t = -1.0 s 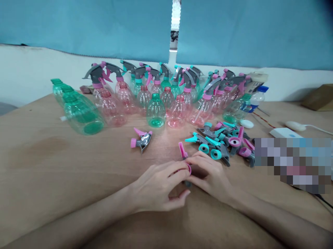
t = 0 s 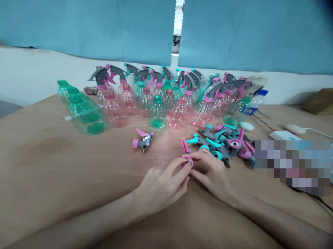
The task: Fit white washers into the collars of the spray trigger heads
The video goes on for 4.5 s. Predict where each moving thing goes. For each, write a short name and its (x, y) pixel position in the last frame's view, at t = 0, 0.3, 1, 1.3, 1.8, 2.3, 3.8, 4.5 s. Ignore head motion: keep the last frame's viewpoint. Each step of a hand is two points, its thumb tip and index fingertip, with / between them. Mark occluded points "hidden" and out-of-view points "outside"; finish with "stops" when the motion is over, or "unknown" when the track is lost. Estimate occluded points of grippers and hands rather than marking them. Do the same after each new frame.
pink and grey spray trigger head: (188, 161) (188, 161) (186, 134) (145, 140) (151, 150) stops
teal and grey spray trigger head: (205, 147) (205, 147) (205, 147) (205, 147) (204, 148) (203, 148) (187, 158) (190, 157)
left hand: (185, 178)/(191, 166) (183, 175)/(189, 170) (181, 178)/(181, 180) (183, 182)/(182, 183) (180, 174)/(179, 176) (178, 168)/(179, 169) (176, 163)/(184, 159) (177, 169)/(188, 160)
right hand: (188, 166)/(185, 159) (187, 165)/(185, 159) (181, 144)/(183, 134) (141, 149)/(142, 138) (168, 148)/(167, 142) (206, 154)/(197, 145) (182, 166)/(181, 154) (184, 163)/(183, 153)

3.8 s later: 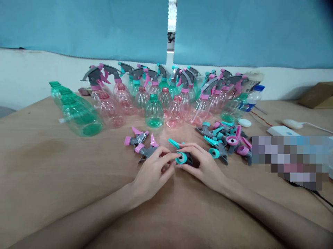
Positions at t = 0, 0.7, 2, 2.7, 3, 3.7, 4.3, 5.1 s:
white washer: (181, 158) (184, 157) (181, 165) (178, 164) (176, 159) (175, 157) (179, 161) (181, 165)
left hand: (173, 164)/(181, 158) (174, 169)/(185, 159) (172, 172)/(179, 172) (179, 162)/(177, 161) (177, 157)/(180, 156) (175, 157)/(177, 157) (177, 162)/(174, 162) (179, 165)/(178, 167)
right hand: (179, 166)/(177, 154) (181, 163)/(179, 153) (181, 168)/(180, 156) (181, 166)/(179, 156) (183, 161)/(182, 151) (182, 164)/(181, 153) (181, 170)/(178, 156) (180, 176)/(178, 160)

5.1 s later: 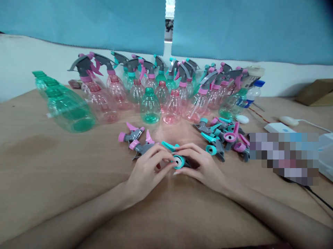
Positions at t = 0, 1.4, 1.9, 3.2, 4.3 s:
teal and grey spray trigger head: (181, 161) (185, 159) (182, 159) (180, 160) (186, 146)
white washer: (177, 163) hidden (179, 159) (178, 161) (185, 147)
left hand: (175, 163)/(174, 164) (175, 172)/(183, 166) (172, 169)/(181, 165) (180, 176)/(181, 160) (176, 169)/(175, 165)
right hand: (176, 174)/(174, 157) (178, 169)/(176, 155) (179, 168)/(176, 155) (177, 169)/(174, 156) (182, 155)/(182, 146)

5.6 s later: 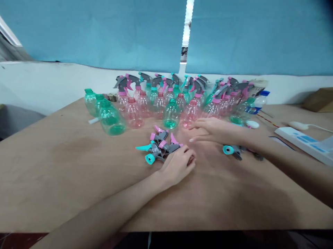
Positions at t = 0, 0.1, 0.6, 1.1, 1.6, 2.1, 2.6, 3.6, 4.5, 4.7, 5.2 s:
teal and grey spray trigger head: (231, 150) (231, 150) (226, 149) (212, 156) (209, 155) (205, 160) (204, 157) (204, 158) (203, 159) stops
white washer: hidden hidden hidden (213, 155) (208, 155) (205, 158) (204, 155) (204, 155) (203, 158) (203, 158) (202, 160)
left hand: (193, 160)/(194, 161) (193, 159)/(193, 160) (192, 156)/(193, 158) (192, 156)/(193, 159) (193, 156)/(194, 158) (200, 161)/(201, 161) (198, 159)/(204, 155) (197, 160)/(204, 157) (198, 160)/(203, 161) (198, 162)/(201, 161) (199, 162)/(198, 165)
right hand: (192, 140)/(187, 130) (209, 136)/(206, 129) (219, 158)/(215, 142) (208, 166)/(202, 141) (207, 164)/(201, 144) (203, 169)/(201, 155) (202, 161)/(199, 151) (203, 159)/(197, 150) (203, 161)/(198, 153) stops

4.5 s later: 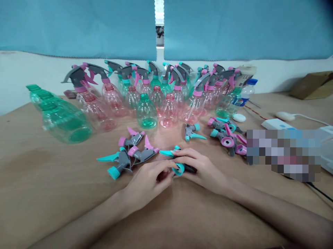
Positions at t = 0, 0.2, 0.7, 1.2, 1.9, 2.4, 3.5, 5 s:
white washer: (177, 169) (177, 170) (177, 172) (176, 169) (170, 161) (178, 172) (178, 167) (179, 165)
left hand: (171, 173)/(178, 173) (171, 175)/(175, 173) (173, 174)/(172, 178) (177, 175)/(175, 177) (168, 161)/(173, 162) (173, 174)/(181, 176) (177, 180)/(184, 176) (174, 173)/(177, 166)
right hand: (178, 174)/(171, 165) (177, 174)/(171, 165) (177, 174)/(170, 166) (178, 172)/(172, 162) (179, 171)/(175, 159) (175, 181)/(170, 165) (177, 176)/(172, 162) (178, 173)/(172, 160)

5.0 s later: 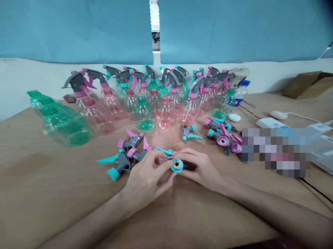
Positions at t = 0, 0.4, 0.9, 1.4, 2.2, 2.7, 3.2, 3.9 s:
teal and grey spray trigger head: (179, 165) (180, 169) (178, 166) (180, 161) (134, 138) (118, 155) stops
white washer: (177, 165) (177, 169) (176, 166) (178, 161) (133, 138) (120, 154) stops
left hand: (171, 172)/(174, 165) (175, 181)/(180, 175) (174, 175)/(174, 169) (172, 173)/(175, 163) (174, 181)/(174, 182) (174, 181)/(174, 181) (173, 167)/(174, 168) (196, 144)/(196, 133)
right hand: (175, 172)/(169, 160) (175, 174)/(169, 164) (175, 172)/(169, 162) (176, 168)/(170, 157) (124, 153)/(123, 137) (139, 166)/(134, 149) (212, 134)/(212, 124) (199, 144)/(200, 126)

